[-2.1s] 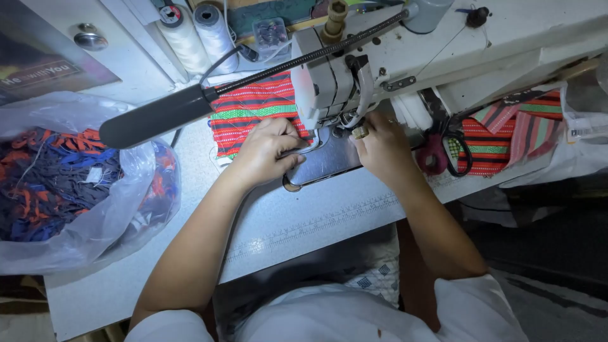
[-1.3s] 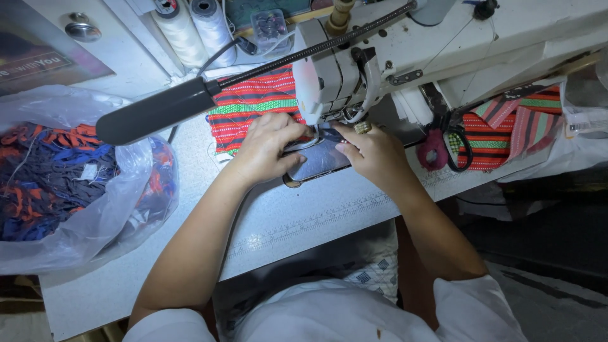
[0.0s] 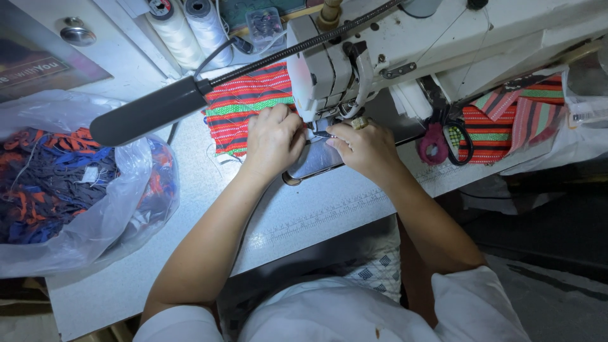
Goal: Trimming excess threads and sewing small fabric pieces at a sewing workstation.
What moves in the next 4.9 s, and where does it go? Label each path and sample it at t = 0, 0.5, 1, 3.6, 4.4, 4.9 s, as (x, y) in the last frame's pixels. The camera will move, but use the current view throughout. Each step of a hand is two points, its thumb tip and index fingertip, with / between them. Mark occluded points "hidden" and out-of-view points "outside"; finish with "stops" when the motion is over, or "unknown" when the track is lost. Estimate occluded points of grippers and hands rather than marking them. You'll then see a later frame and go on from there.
red thread snips with black blades: (328, 135) (327, 135) (327, 132) (375, 120) (375, 120) (366, 122)
left hand: (304, 132)/(295, 131) (303, 133)/(292, 132) (299, 131)/(292, 132) (296, 119)/(293, 114) (278, 133)/(285, 116) (275, 144)/(273, 128)
right hand: (333, 142)/(332, 135) (333, 140)/(328, 133) (335, 140)/(333, 133) outside (509, 169)/(506, 157) (364, 151)/(362, 132)

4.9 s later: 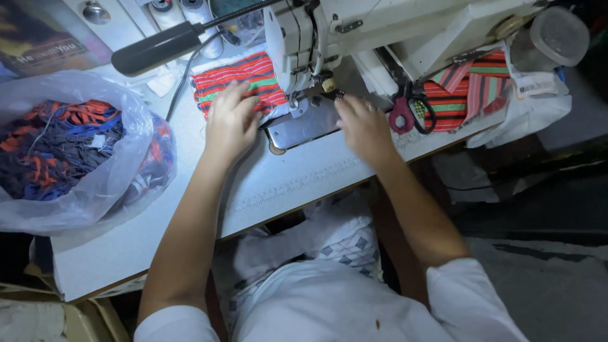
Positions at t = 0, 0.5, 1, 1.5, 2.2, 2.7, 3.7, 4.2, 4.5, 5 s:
red thread snips with black blades: (340, 97) (357, 120) (323, 133) (284, 148) (336, 108) (348, 104) (359, 114) stops
left hand: (260, 116)/(257, 100) (276, 146)/(277, 136) (279, 155)/(277, 138) (282, 160)/(282, 137) (278, 141)/(273, 143) (306, 125)/(303, 128) (209, 122)/(217, 107) (302, 132)/(300, 135) (291, 126)/(290, 123) (60, 136)/(62, 140)
right hand: (338, 119)/(335, 101) (357, 116)/(353, 110) (341, 119)/(346, 128) (295, 136)/(286, 139) (339, 112)/(336, 102) (347, 107)/(351, 100) (304, 137)/(304, 123) (320, 129)/(317, 117) (321, 128)/(318, 118) (274, 150)/(265, 138)

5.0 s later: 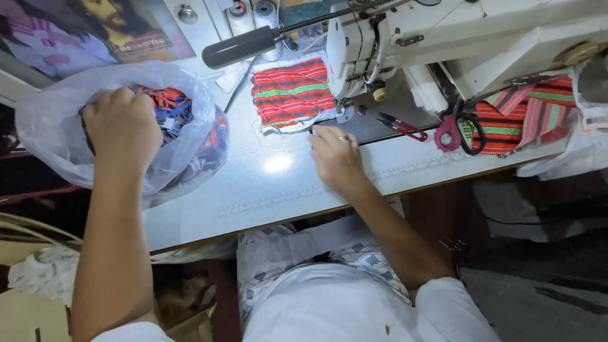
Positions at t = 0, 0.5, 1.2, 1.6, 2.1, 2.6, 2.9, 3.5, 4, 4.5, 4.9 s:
red striped fabric square with white binding: (293, 94) (295, 94) (291, 100) (291, 101) (291, 121) (312, 147) (313, 147) (315, 153) stops
left hand: (139, 114)/(140, 117) (200, 108)/(207, 113) (317, 113)/(328, 114) (316, 116)/(327, 113) (320, 130)/(330, 121) (338, 142)/(338, 123) (334, 140)/(336, 123) (336, 144)/(340, 124) (336, 146)/(344, 128) (336, 148)/(339, 123) (340, 145)/(339, 121)
right hand: (316, 151)/(310, 138) (285, 125)/(278, 115) (294, 142)/(287, 138) (292, 139)/(287, 136) (303, 159)/(299, 156) (362, 163)/(351, 150) (358, 150)/(359, 133) (357, 150)/(356, 143) (357, 145)/(355, 143) (360, 158)/(359, 141) (356, 144)/(355, 143)

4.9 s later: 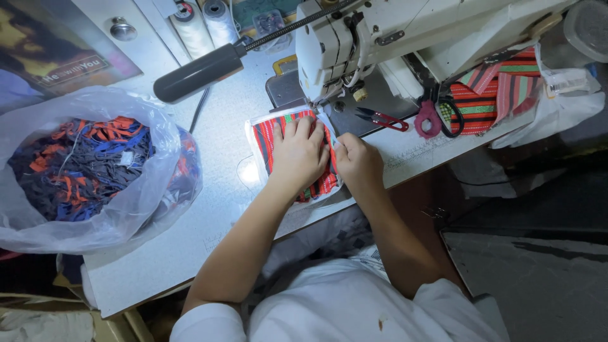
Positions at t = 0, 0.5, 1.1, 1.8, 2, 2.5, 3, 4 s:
left hand: (325, 149)/(320, 123) (327, 150)/(324, 124) (324, 163)/(331, 145) (323, 164)/(324, 137) (326, 168)/(334, 149) (322, 171)/(325, 155) (328, 171)/(326, 140) (328, 175)/(329, 142)
right hand: (341, 145)/(340, 144) (339, 154)/(338, 146) (347, 169)/(342, 155) (343, 161)/(340, 148) (341, 160)/(342, 148) (340, 167)/(335, 153) (339, 169)/(339, 152) (343, 157)/(339, 155)

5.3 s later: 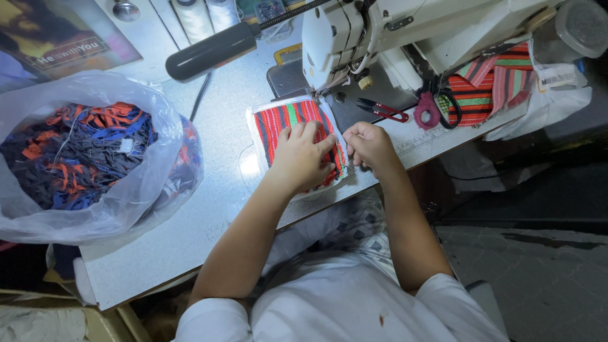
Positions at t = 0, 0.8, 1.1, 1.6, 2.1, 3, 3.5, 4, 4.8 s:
left hand: (332, 167)/(332, 139) (330, 168)/(333, 143) (331, 168)/(332, 144) (331, 166)/(331, 139) (329, 162)/(332, 143) (330, 144)/(336, 134) (337, 139)/(328, 139) (328, 143)/(327, 141) (325, 146)/(329, 125)

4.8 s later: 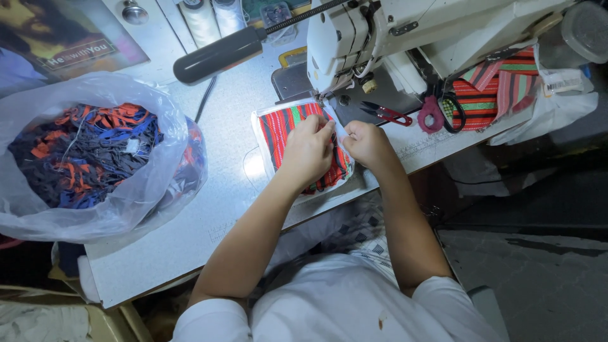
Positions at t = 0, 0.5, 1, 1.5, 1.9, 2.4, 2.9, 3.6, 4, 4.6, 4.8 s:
left hand: (329, 147)/(332, 126) (326, 147)/(336, 136) (328, 140)/(328, 136) (328, 152)/(335, 136) (332, 165)/(337, 141) (333, 187)/(339, 155) (330, 151)/(334, 129) (328, 161)/(335, 144) (324, 150)/(328, 129) (334, 160)/(340, 136) (338, 172)/(344, 149)

